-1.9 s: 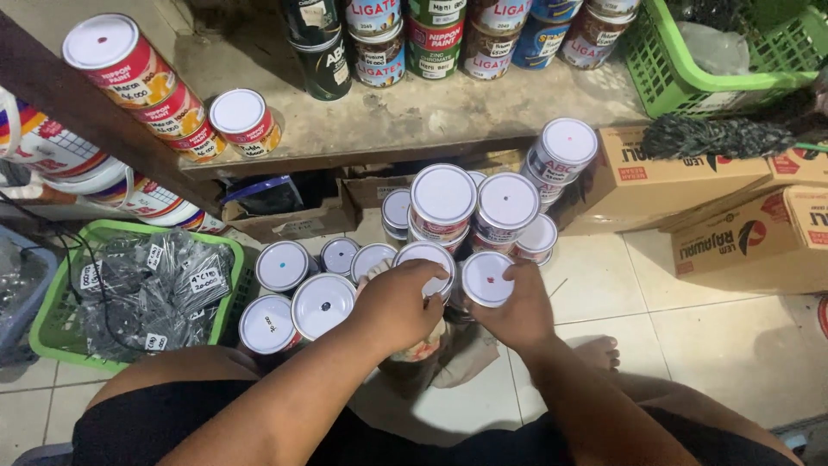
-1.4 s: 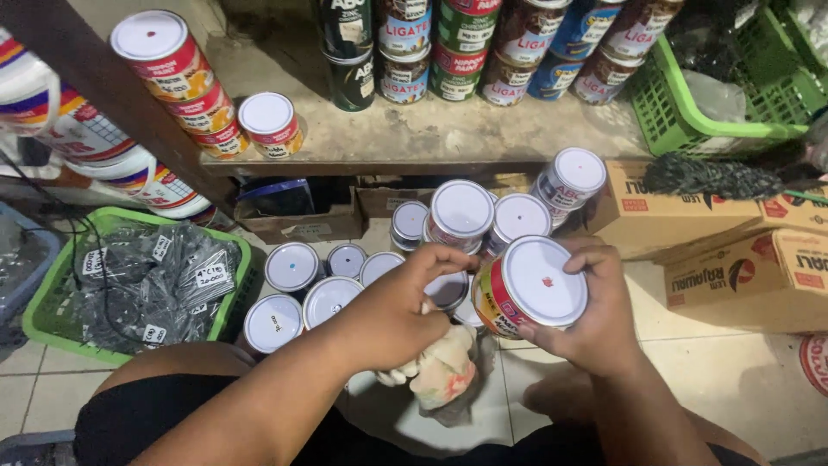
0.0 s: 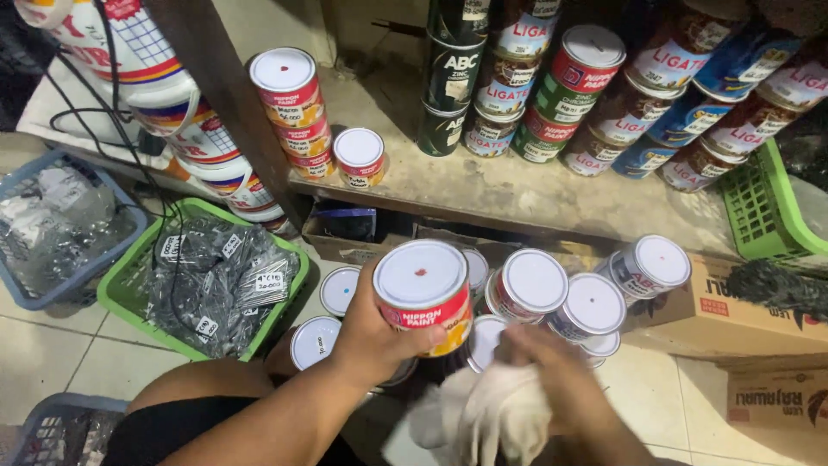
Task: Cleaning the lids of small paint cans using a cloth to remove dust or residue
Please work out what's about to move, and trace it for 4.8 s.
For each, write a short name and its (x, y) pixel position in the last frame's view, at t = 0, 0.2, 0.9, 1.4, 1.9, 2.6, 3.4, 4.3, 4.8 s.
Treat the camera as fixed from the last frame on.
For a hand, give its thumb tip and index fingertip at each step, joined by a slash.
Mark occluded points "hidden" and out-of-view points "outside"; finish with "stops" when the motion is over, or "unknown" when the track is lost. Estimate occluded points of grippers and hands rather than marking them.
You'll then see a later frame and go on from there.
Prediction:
red and yellow Nippon Paint can: (424, 300) (457, 332) (497, 402) (471, 375) (434, 338) (439, 330) (462, 360) (430, 350) (440, 345)
pale pink cleaning cloth: (489, 414) (550, 380) (563, 364) (536, 367) (465, 422) (529, 373) (544, 348) (507, 352) (506, 382)
left hand: (440, 333)/(408, 262) (465, 389)/(436, 282) outside/(491, 332) (467, 427)/(463, 324) (433, 390)/(450, 299) (447, 362)/(424, 291) (453, 396)/(463, 304) (405, 357)/(452, 306) (428, 382)/(453, 304)
right hand: (515, 345)/(502, 341) (655, 299)/(607, 324) (553, 356)/(541, 343) (545, 375)/(545, 341) (461, 405)/(464, 321) (568, 347)/(548, 308) (548, 321)/(557, 315) (485, 378)/(522, 296) (515, 370)/(493, 340)

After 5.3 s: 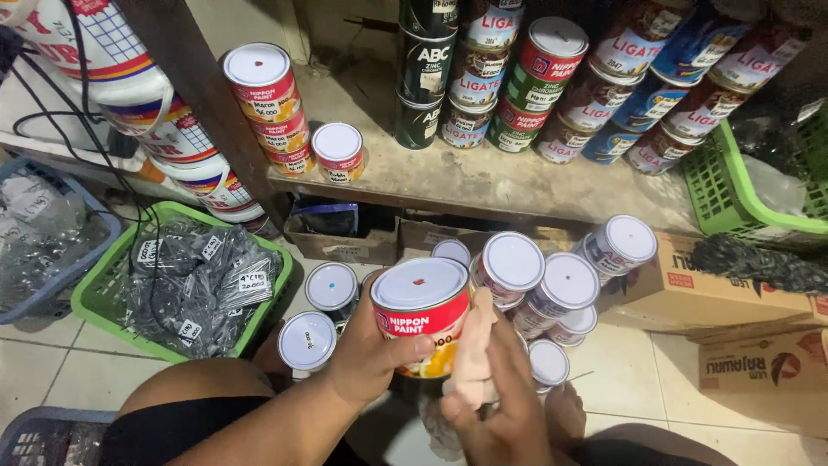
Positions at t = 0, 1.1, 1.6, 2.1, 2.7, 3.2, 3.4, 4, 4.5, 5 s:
red and yellow Nippon Paint can: (422, 317) (439, 371) (393, 358) (376, 321) (376, 309) (374, 309) (372, 310) (379, 316) (373, 320) (380, 323)
pale pink cleaning cloth: (471, 360) (487, 384) (438, 377) (420, 345) (427, 342) (421, 338) (428, 331) (448, 360) (455, 343) (449, 336)
left hand: (428, 344)/(414, 278) (431, 403)/(428, 310) (387, 383)/(394, 294) (366, 336)/(373, 273) (365, 322)/(368, 265) (372, 328)/(366, 261) (375, 336)/(361, 259) (386, 373)/(362, 259) (393, 382)/(350, 256) (407, 355)/(366, 276)
right hand: (451, 388)/(480, 307) (483, 387)/(506, 307) (449, 385)/(467, 301) (426, 333)/(440, 271) (435, 327)/(449, 274) (423, 343)/(444, 281) (433, 339)/(446, 283) (467, 325)/(470, 285) (457, 331)/(464, 298) (441, 340)/(453, 305)

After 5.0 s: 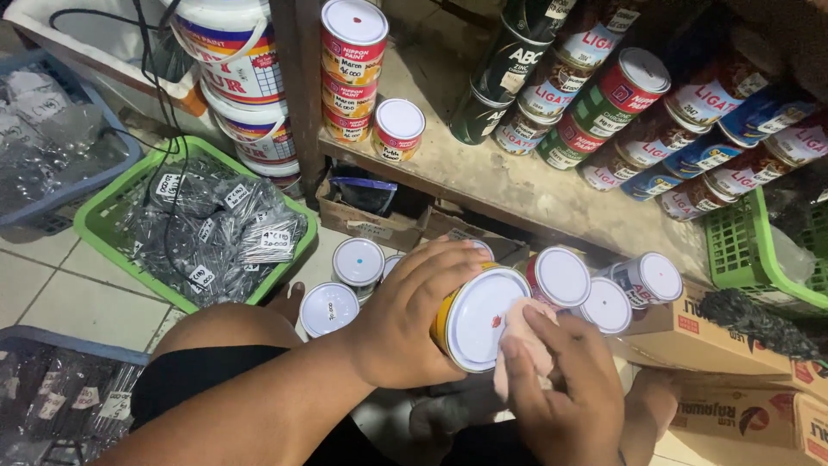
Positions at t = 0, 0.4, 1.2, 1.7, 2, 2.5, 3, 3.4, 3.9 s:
red and yellow Nippon Paint can: (476, 320) (480, 329) (484, 341) (482, 341) (482, 333) (481, 337) (480, 336) (480, 332) (480, 317)
pale pink cleaning cloth: (521, 343) (531, 347) (516, 360) (522, 362) (540, 368) (539, 364) (535, 365) (531, 355) (486, 394)
left hand: (490, 355)/(480, 273) (497, 360)/(488, 291) (498, 388)/(500, 322) (482, 356)/(504, 328) (493, 365)/(509, 338) (483, 357)/(511, 341) (488, 357)/(515, 341) (500, 360)/(499, 314) (480, 346)/(473, 274)
right hand: (512, 345)/(531, 314) (524, 341)/(532, 317) (509, 349)/(519, 324) (517, 345)/(528, 327) (548, 333)/(555, 326) (539, 334)/(542, 326) (537, 335)/(537, 326) (534, 330)/(535, 320) (474, 377)/(476, 360)

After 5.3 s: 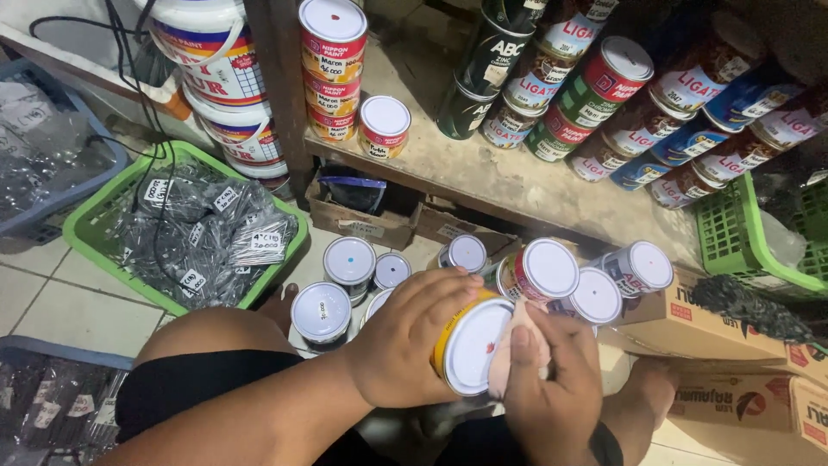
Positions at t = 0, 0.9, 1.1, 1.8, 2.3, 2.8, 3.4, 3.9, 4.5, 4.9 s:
red and yellow Nippon Paint can: (474, 340) (445, 312) (444, 315) (439, 313) (454, 319) (460, 278) (439, 254) (450, 271) stops
pale pink cleaning cloth: (515, 352) (484, 348) (484, 350) (469, 367) (475, 384) (492, 333) (456, 307) (470, 317) (466, 317) (470, 336)
left hand: (484, 384)/(477, 293) (451, 339)/(451, 265) (443, 336)/(448, 266) (439, 342)/(446, 261) (454, 358)/(453, 261) (470, 316)/(445, 246) (444, 249)/(425, 208) (433, 252)/(437, 221) (422, 234)/(446, 238) (406, 229)/(448, 238)
right hand: (523, 333)/(531, 308) (485, 362)/(513, 297) (488, 361)/(510, 294) (485, 379)/(504, 296) (509, 335)/(483, 287) (465, 319)/(500, 265) (465, 296)/(492, 246) (495, 290)/(508, 245) (479, 298)/(508, 248) (507, 276)/(504, 232)

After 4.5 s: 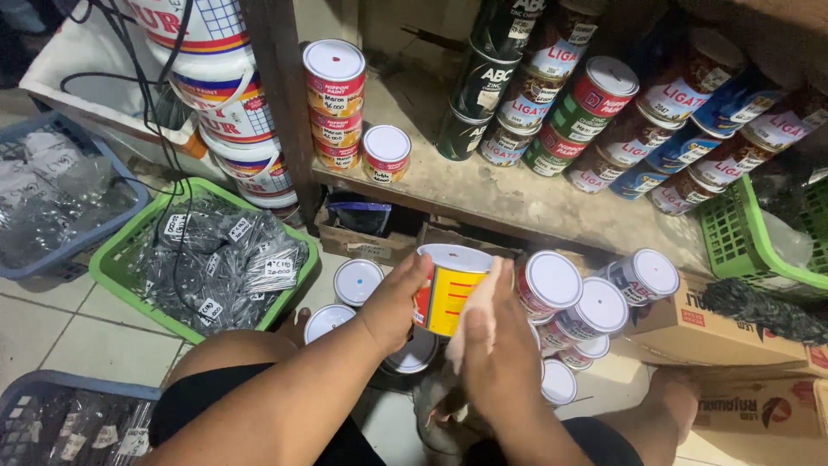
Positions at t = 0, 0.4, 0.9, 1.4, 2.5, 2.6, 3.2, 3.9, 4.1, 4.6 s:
pale pink cleaning cloth: (471, 330) (475, 349) (473, 335) (479, 338) (467, 325) (471, 318) (473, 348) (468, 332) (466, 354) (463, 349)
left hand: (425, 253)/(449, 256) (410, 249)/(451, 256) (427, 264)/(441, 253) (416, 243)/(461, 254) (436, 273)/(445, 256) (437, 270)/(447, 256) (413, 253)/(441, 264) (437, 277)/(443, 255) (426, 273)/(442, 258) (422, 272)/(441, 263)
right hand: (481, 311)/(507, 262) (506, 289)/(503, 248) (485, 313)/(499, 259) (496, 309)/(515, 258) (472, 316)/(496, 264) (472, 314)/(495, 261) (507, 300)/(499, 258) (477, 313)/(495, 263) (500, 296)/(496, 251) (492, 303)/(492, 252)

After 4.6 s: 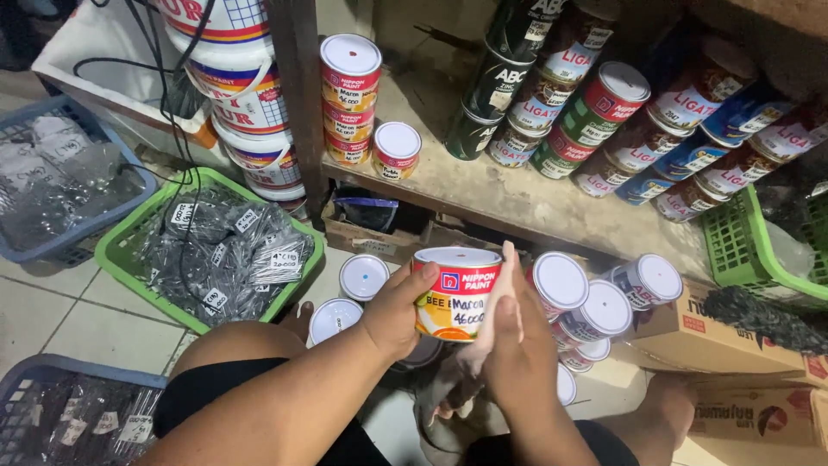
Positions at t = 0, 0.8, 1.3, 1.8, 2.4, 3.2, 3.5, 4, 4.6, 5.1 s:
pale pink cleaning cloth: (476, 346) (475, 340) (478, 335) (473, 322) (481, 358) (480, 347) (483, 356) (468, 330) (487, 349) (483, 353)
left hand: (434, 268)/(452, 261) (418, 259)/(437, 257) (448, 270)/(443, 266) (449, 280)/(447, 265) (444, 283)/(452, 269) (423, 262)/(446, 253) (424, 265)/(451, 254) (436, 267)/(446, 264) (436, 288)/(448, 264) (418, 264)/(445, 260)
right hand: (508, 300)/(506, 250) (491, 296)/(504, 250) (492, 317)/(507, 266) (473, 336)/(505, 278) (517, 310)/(515, 262) (498, 338)/(509, 279) (517, 308)/(517, 263) (469, 341)/(484, 290) (508, 327)/(518, 277) (509, 312)/(517, 265)

